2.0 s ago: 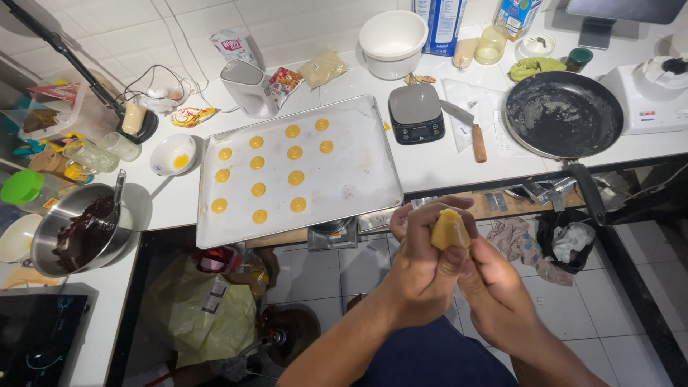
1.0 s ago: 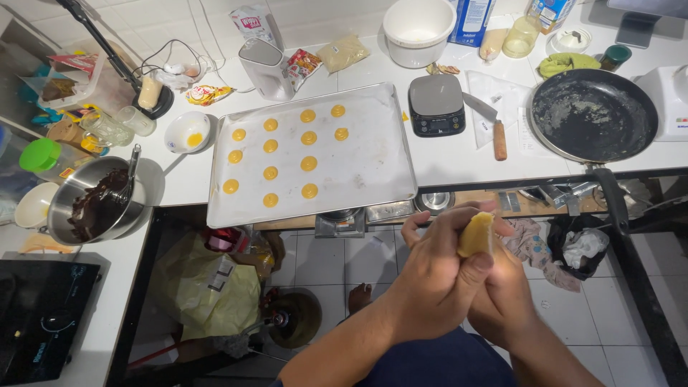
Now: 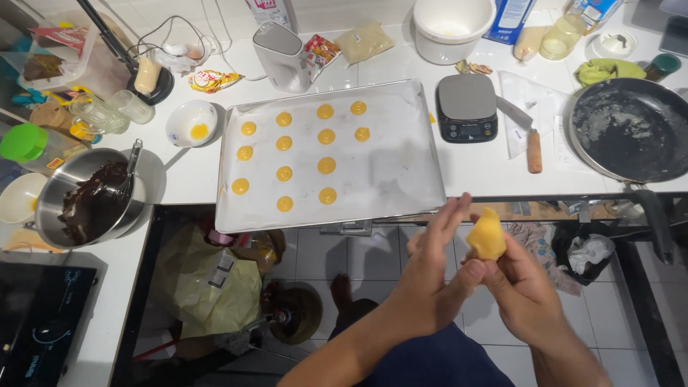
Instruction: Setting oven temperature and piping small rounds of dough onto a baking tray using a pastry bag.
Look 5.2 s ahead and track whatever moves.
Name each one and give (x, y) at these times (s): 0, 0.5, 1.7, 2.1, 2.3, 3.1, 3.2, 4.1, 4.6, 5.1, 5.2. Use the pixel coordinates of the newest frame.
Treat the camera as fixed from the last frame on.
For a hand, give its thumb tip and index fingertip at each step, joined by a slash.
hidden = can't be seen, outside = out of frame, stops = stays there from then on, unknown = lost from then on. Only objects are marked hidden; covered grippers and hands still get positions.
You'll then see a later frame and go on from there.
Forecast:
piping bag of yellow dough: (486, 236) (403, 147) (375, 157) (375, 158) (373, 155) (367, 153) stops
left hand: (472, 262)/(454, 200) (253, 263)/(255, 258) (249, 353)/(249, 359) (251, 349)/(242, 355) (250, 350)/(250, 358) stops
right hand: (485, 264)/(475, 224) (406, 156)/(403, 135) (379, 155)/(379, 147) (380, 156)/(379, 148) (378, 153)/(375, 146) (371, 149)/(368, 146) (371, 150)/(368, 148) (370, 147)/(365, 140) (362, 154)/(363, 143) stops

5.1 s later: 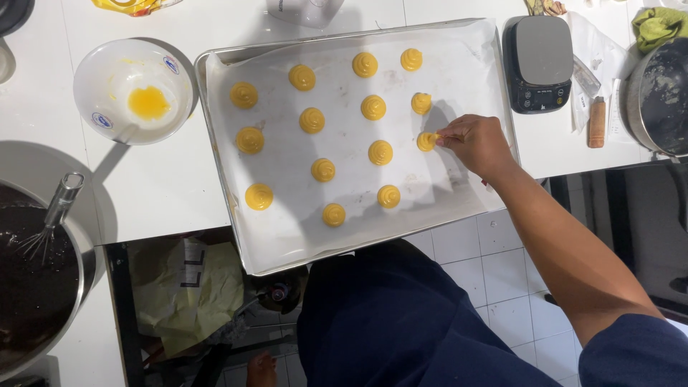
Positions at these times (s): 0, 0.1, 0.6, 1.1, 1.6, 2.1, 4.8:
piping bag of yellow dough: (439, 138) (439, 138) (452, 138) (478, 156) (461, 100) (438, 97) (431, 49)
left hand: (267, 349)/(267, 353) (268, 348)/(268, 352) (268, 345)/(268, 358) (260, 343)/(256, 354) (275, 341)/(263, 346) (277, 344)/(272, 349) (285, 343)/(281, 350)
right hand: (438, 142)/(437, 132) (438, 143)/(438, 133) (448, 134)/(453, 134) (468, 132)/(464, 130) (455, 99)/(455, 93) (440, 99)/(436, 94) (432, 44)/(432, 48)

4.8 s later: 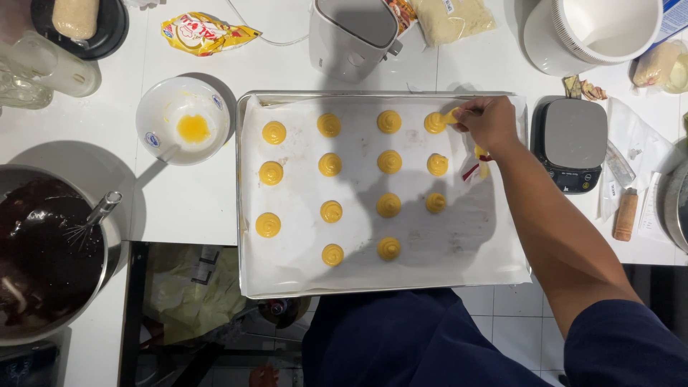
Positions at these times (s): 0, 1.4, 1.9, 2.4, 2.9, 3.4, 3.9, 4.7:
piping bag of yellow dough: (455, 116) (399, 200) (407, 200) (445, 203) (339, 159) (333, 156) (335, 154) (336, 194)
left hand: (271, 359)/(266, 364) (254, 370)/(263, 377) (255, 362)/(255, 380) (256, 359)/(245, 375) (266, 374)/(280, 381) (275, 382)/(279, 386) (272, 377)/(276, 381) (269, 378)/outside
right hand: (456, 112)/(456, 115) (400, 199)/(398, 198) (403, 196)/(405, 196) (427, 176)/(426, 173) (337, 161)/(338, 160) (336, 153)/(332, 155) (340, 148)/(335, 155) (336, 190)/(325, 187)

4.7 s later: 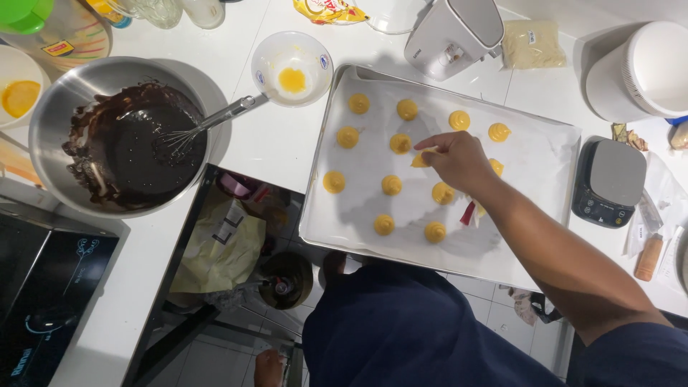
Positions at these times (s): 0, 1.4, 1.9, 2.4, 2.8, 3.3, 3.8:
piping bag of yellow dough: (426, 159) (395, 180) (397, 180) (399, 182) (407, 178) (501, 195) outside
left hand: (272, 347)/(275, 360) (272, 346)/(279, 349) (272, 345)/(284, 351) (271, 346)/(274, 349) (267, 338)/(275, 346) (256, 327)/(257, 336) (278, 298)/(277, 310)
right hand: (428, 155)/(416, 152) (403, 174)/(390, 180) (401, 180)/(397, 182) (407, 175)/(401, 181) (417, 174)/(405, 178) (489, 175)/(495, 171) outside

